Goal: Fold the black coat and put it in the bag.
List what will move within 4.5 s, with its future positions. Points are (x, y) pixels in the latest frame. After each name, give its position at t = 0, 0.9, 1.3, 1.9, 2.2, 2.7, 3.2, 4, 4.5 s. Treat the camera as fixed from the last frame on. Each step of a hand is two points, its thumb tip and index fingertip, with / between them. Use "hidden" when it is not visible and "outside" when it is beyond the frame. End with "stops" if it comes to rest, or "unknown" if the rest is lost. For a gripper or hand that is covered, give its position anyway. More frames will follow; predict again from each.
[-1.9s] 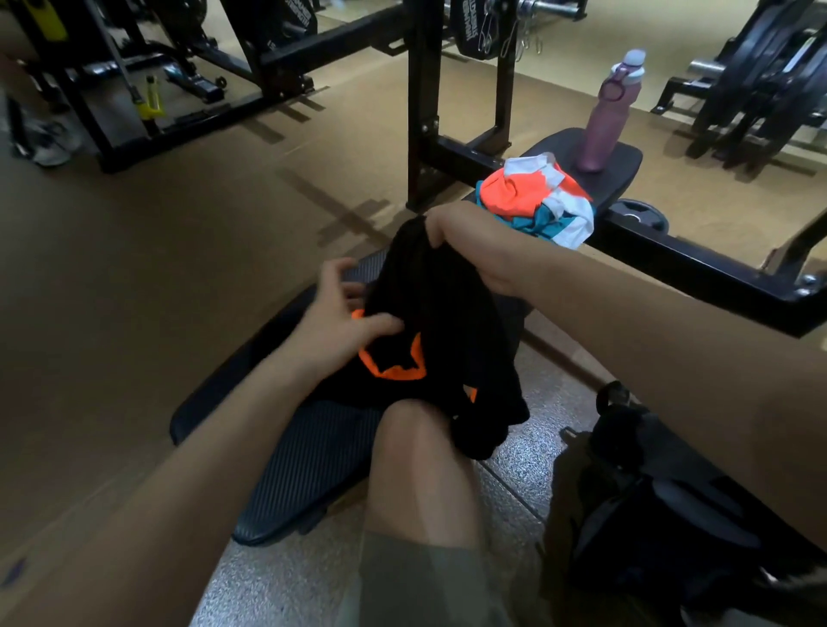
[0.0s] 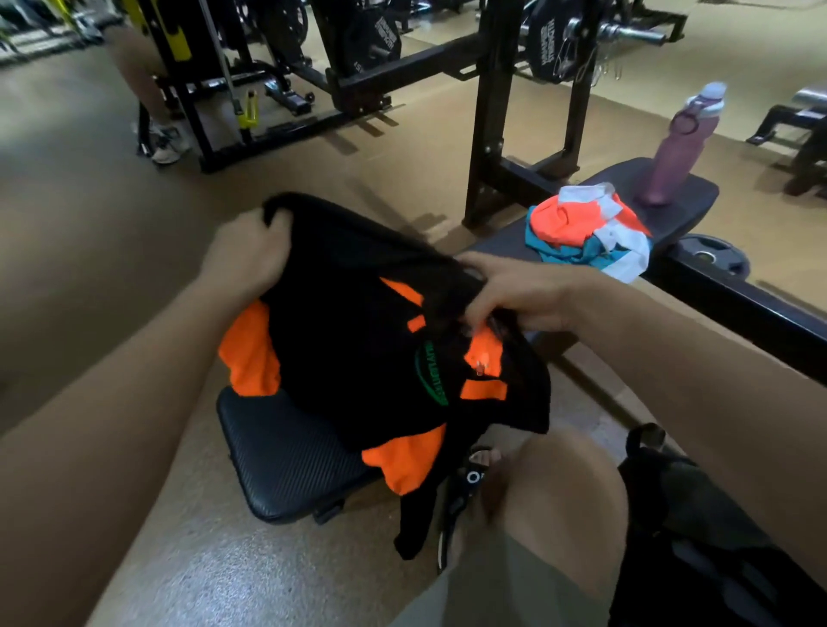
black coat with orange stripes: (381, 356) (428, 356) (431, 362) (425, 356) (426, 354) (425, 348) (430, 352) (420, 333) (412, 338)
left hand: (279, 206)/(273, 235) (497, 331)/(492, 302) (423, 308)/(420, 274) (412, 266)/(397, 242) (380, 262)/(378, 253) (386, 251)/(390, 238) (457, 294)/(452, 274) (332, 366)/(303, 354) (312, 376)/(318, 361)
right hand: (470, 329)/(435, 288) (528, 315)/(531, 287) (521, 290)/(519, 284) (466, 308)/(465, 286) (466, 307)/(465, 284) (466, 307)/(466, 284) (468, 308)/(467, 286) (389, 369)/(390, 341) (393, 391)/(391, 359)

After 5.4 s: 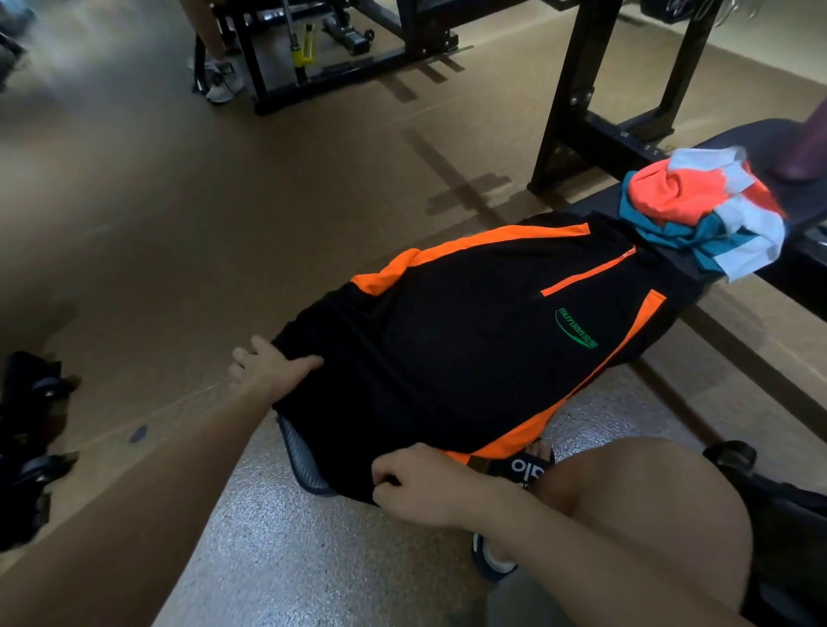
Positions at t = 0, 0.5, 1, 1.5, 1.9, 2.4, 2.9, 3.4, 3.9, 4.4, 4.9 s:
black coat with orange stripes: (465, 349) (444, 368) (456, 348) (454, 349) (451, 344) (510, 317) (487, 315) (490, 314) (500, 325) (492, 342) (475, 348)
left hand: (321, 360)/(260, 349) (259, 406)/(249, 414) (311, 398)/(269, 392) (383, 416)/(355, 363) (559, 350)/(552, 303) (587, 244)/(582, 220) (618, 304)/(608, 262) (630, 348)/(640, 283) (722, 416)/(672, 378) (693, 371)/(663, 351) (654, 365)/(640, 343)
right hand: (377, 484)/(383, 497) (362, 532)/(345, 528) (402, 461)/(395, 424) (450, 437)/(442, 410) (593, 320)/(600, 284) (606, 267)/(606, 242) (655, 292)/(672, 264) (650, 342)/(635, 337) (675, 377)/(665, 369) (653, 347)/(651, 346) (669, 324)/(664, 318)

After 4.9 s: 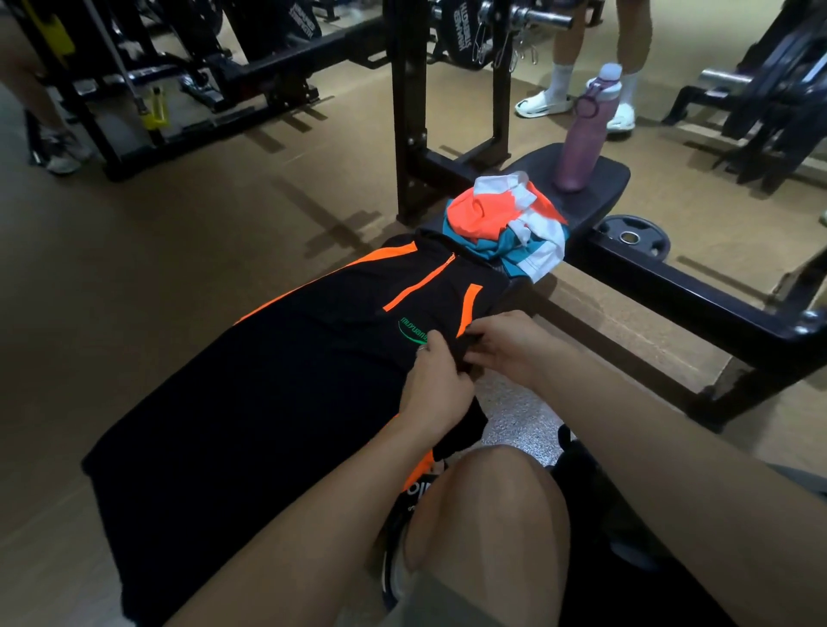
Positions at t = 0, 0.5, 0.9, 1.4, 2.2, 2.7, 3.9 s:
black coat with orange stripes: (297, 394) (329, 385) (332, 373) (342, 368) (375, 337) (351, 347) (317, 367)
left hand: (458, 373)/(447, 355) (351, 321)/(354, 331) (339, 320)/(338, 320) (360, 284)/(352, 264) (388, 247)/(387, 241) (349, 251)/(353, 242) (351, 323)/(349, 307)
right hand: (465, 333)/(462, 328) (435, 314)/(449, 305) (419, 352)/(413, 329) (392, 322)/(390, 306) (389, 275)/(390, 254) (389, 275)/(390, 253) (368, 312)/(350, 281)

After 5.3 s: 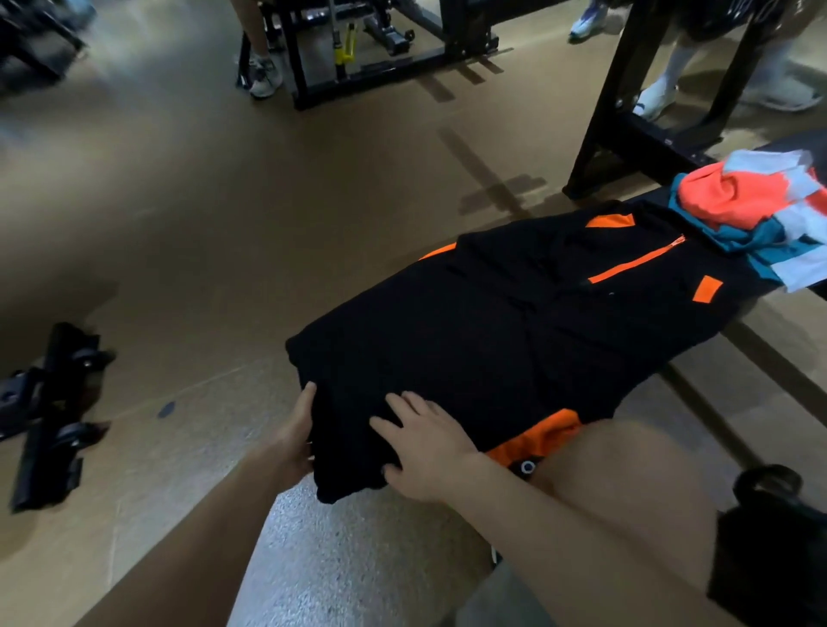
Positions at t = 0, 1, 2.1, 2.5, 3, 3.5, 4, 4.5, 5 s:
black coat with orange stripes: (498, 336) (490, 342) (573, 317) (600, 304) (601, 317) (598, 309) (590, 302) (591, 250) (538, 246)
left hand: (320, 382)/(341, 415) (306, 372)/(332, 368) (490, 228)/(494, 219) (600, 185)/(596, 174) (618, 200)/(624, 177) (567, 252)/(544, 215) (541, 285)/(494, 291) (500, 191)/(491, 201) (475, 287)/(465, 287)
right hand: (384, 458)/(373, 409) (315, 448)/(303, 402) (642, 317)/(625, 310) (745, 283)/(725, 285) (741, 270)/(757, 271) (704, 243)/(716, 228) (663, 231)/(672, 232) (683, 128)/(689, 127) (680, 238)/(679, 223)

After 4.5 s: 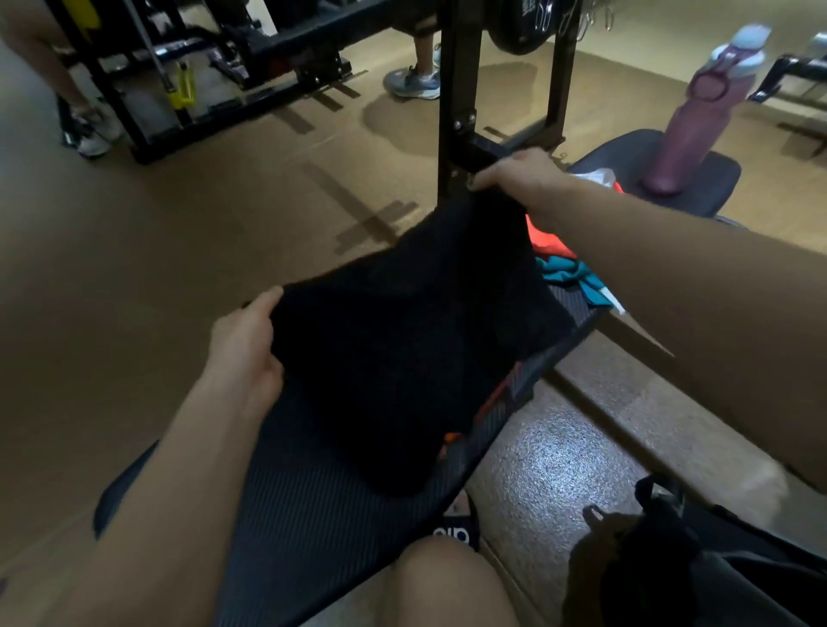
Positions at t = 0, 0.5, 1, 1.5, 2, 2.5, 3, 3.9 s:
black coat with orange stripes: (413, 330) (352, 340) (386, 408) (394, 416) (401, 415) (405, 420) (399, 414) (398, 396)
left hand: (287, 290)/(290, 296) (280, 415)/(276, 409) (322, 515)/(304, 530) (307, 469)/(286, 475) (285, 398)/(246, 401) (298, 401)/(280, 395) (285, 395)/(287, 388) (302, 506)/(330, 466)
right hand: (470, 185)/(481, 178) (500, 297)/(499, 277) (517, 350)/(534, 340) (504, 346)/(526, 332) (482, 335)/(507, 325) (451, 306)/(467, 270) (443, 286)/(443, 279) (530, 344)/(495, 308)

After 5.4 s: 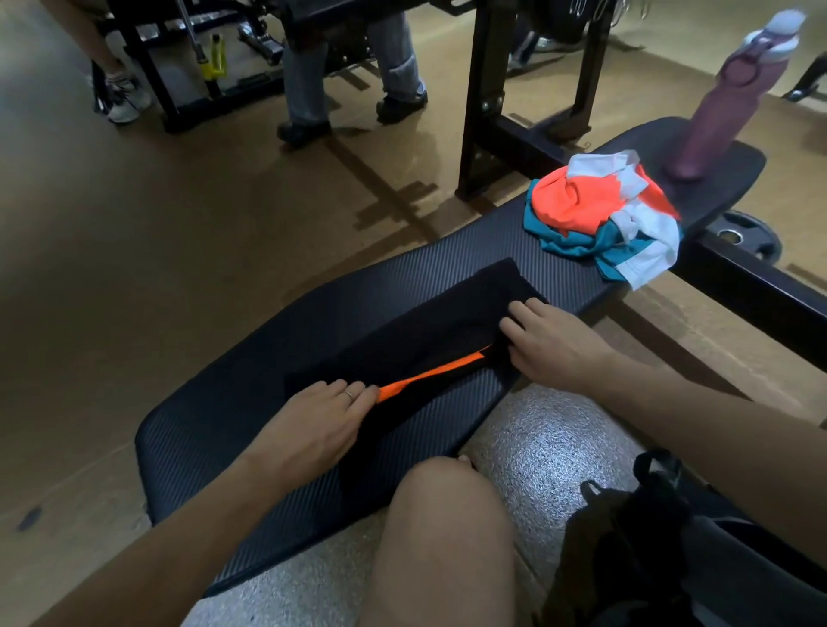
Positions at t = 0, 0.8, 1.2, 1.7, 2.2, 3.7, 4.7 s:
black coat with orange stripes: (420, 356) (420, 350) (425, 346) (427, 346) (465, 313) (505, 336) (489, 344)
left hand: (355, 425)/(368, 395) (384, 426)/(395, 386) (379, 397)/(382, 373) (359, 379)/(358, 380) (444, 254)/(416, 255) (481, 331)/(491, 309) (441, 353)/(446, 336)
right hand: (515, 344)/(516, 334) (424, 350)/(408, 317) (408, 363)/(389, 332) (407, 361)/(388, 331) (484, 271)/(456, 268) (524, 277)/(524, 263) (546, 353)/(556, 356)

